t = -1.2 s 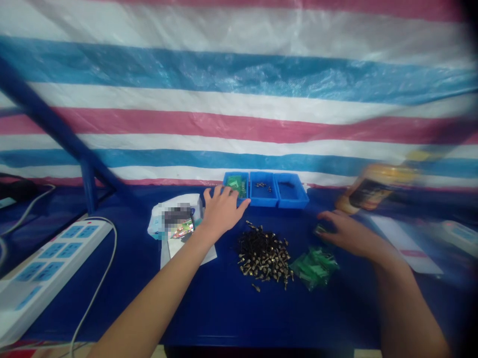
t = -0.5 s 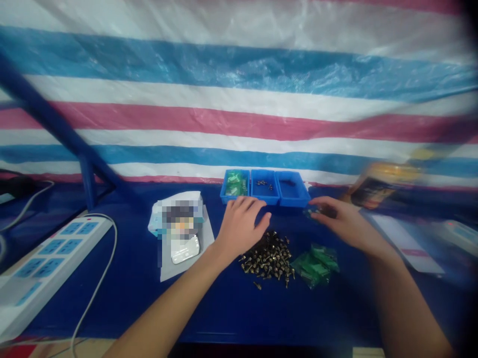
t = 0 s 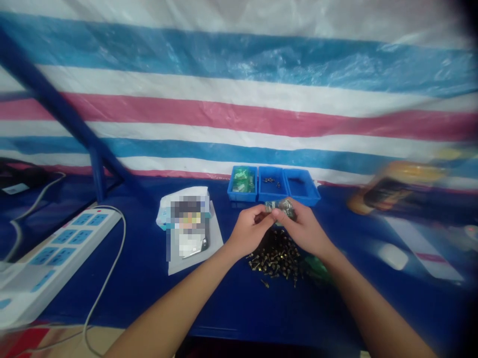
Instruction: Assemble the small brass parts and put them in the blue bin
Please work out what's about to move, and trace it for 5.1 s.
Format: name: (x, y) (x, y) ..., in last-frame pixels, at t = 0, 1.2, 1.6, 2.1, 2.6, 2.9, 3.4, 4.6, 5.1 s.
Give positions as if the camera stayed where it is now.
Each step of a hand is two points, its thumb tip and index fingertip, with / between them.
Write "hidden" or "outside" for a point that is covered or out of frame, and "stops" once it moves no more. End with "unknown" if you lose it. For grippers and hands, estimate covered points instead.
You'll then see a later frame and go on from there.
small green plastic parts bag: (279, 208) (277, 219) (277, 217) (278, 225) (279, 228) (278, 227) (277, 225) (279, 219) (259, 181)
left hand: (277, 214)/(276, 220) (275, 220)/(277, 230) (277, 222)/(277, 234) (280, 226)/(274, 240) (282, 226)/(270, 242) (283, 227)/(272, 242) (282, 226)/(271, 240) (278, 222)/(273, 233) (260, 181)/(247, 196)
right hand: (275, 210)/(280, 217) (279, 218)/(277, 233) (280, 217)/(278, 232) (282, 216)/(285, 236) (284, 216)/(292, 235) (285, 217)/(292, 236) (285, 216)/(292, 235) (284, 216)/(288, 236) (306, 200)/(294, 205)

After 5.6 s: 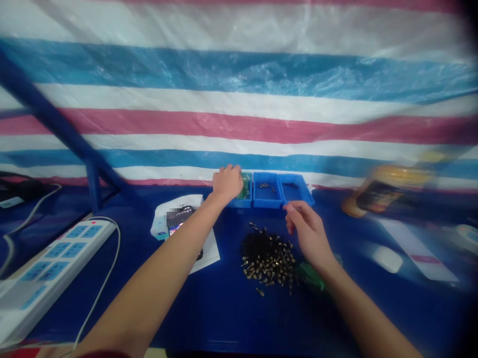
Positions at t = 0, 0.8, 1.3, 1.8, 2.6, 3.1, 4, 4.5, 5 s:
small green plastic parts bag: (314, 274) (314, 274) (316, 264) (267, 207) (266, 224) (266, 222) (263, 216) stops
left hand: (240, 175)/(239, 174) (254, 183)/(246, 185) (279, 216)/(278, 208) (266, 213)/(267, 224) (267, 221)/(265, 232) (267, 221)/(263, 235) stops
right hand: (288, 208)/(284, 213) (308, 281)/(304, 254) (306, 255)/(305, 236) (271, 206)/(267, 191) (268, 217)/(263, 240) (268, 219)/(256, 236) (267, 217)/(267, 238) stops

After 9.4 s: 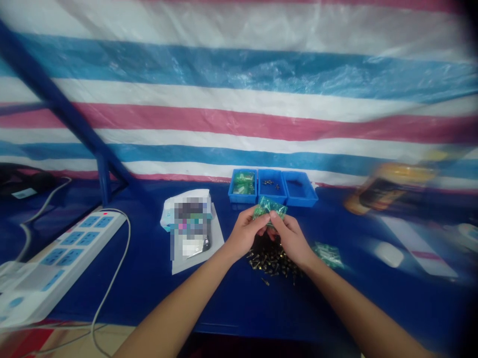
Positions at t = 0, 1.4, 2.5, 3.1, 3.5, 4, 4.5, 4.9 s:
small green plastic parts bag: (270, 209) (271, 209) (271, 211) (271, 211) (271, 212) (270, 209) (262, 197) (244, 179)
left hand: (270, 215)/(267, 223) (273, 213)/(271, 222) (272, 212)/(271, 223) (272, 214)/(271, 224) (272, 214)/(270, 224) (269, 213)/(267, 221) (260, 205)/(255, 216) (243, 176)/(239, 187)
right hand: (271, 214)/(264, 233) (272, 212)/(272, 232) (273, 212)/(274, 233) (273, 213)/(273, 232) (272, 213)/(274, 233) (272, 213)/(271, 231) (288, 201)/(283, 218) (293, 195)/(292, 206)

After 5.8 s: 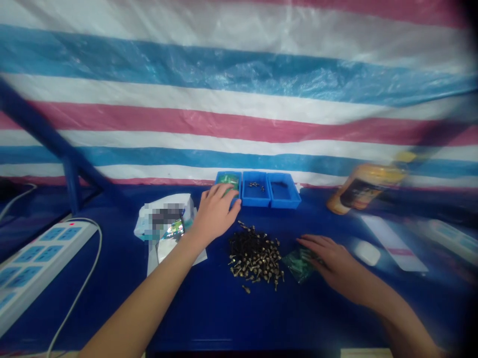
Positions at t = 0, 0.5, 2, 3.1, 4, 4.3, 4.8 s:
small green plastic parts bag: (306, 258) (303, 220) (248, 224) stops
left hand: (239, 202)/(241, 196) (256, 222)/(260, 213) (250, 223)/(248, 237) (250, 225)/(246, 240) (249, 222)/(247, 235) stops
right hand: (316, 257)/(298, 240) (302, 228)/(289, 207) (254, 221)/(260, 238) (254, 224)/(260, 242) (254, 225)/(255, 243) (254, 224)/(252, 242) (253, 223)/(250, 242)

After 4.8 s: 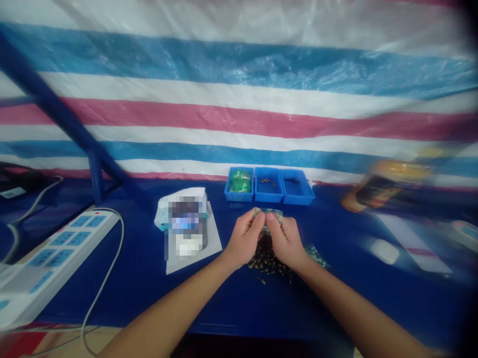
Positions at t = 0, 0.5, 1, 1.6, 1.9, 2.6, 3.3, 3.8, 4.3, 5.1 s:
small green plastic parts bag: (268, 216) (260, 190) (244, 178) (238, 180) stops
small green plastic parts bag: (317, 257) (317, 257) (317, 257) (319, 244) (298, 207) (271, 200) (263, 210) (264, 215) (266, 217) (264, 221)
left hand: (264, 214)/(261, 227) (252, 190)/(247, 204) (247, 189)/(242, 180) (257, 198)/(244, 190) (257, 196)/(256, 189) (269, 206)/(264, 221) (270, 212)/(270, 225) (267, 209)/(266, 224) (266, 211)/(264, 228) (269, 214)/(267, 231)
right hand: (268, 216)/(265, 234) (285, 196)/(292, 215) (305, 233)/(306, 231) (321, 242)/(307, 226) (301, 209)/(295, 194) (279, 201)/(278, 217) (273, 210)/(271, 226) (271, 213)/(271, 229) (272, 213)/(273, 228) (273, 214)/(277, 230)

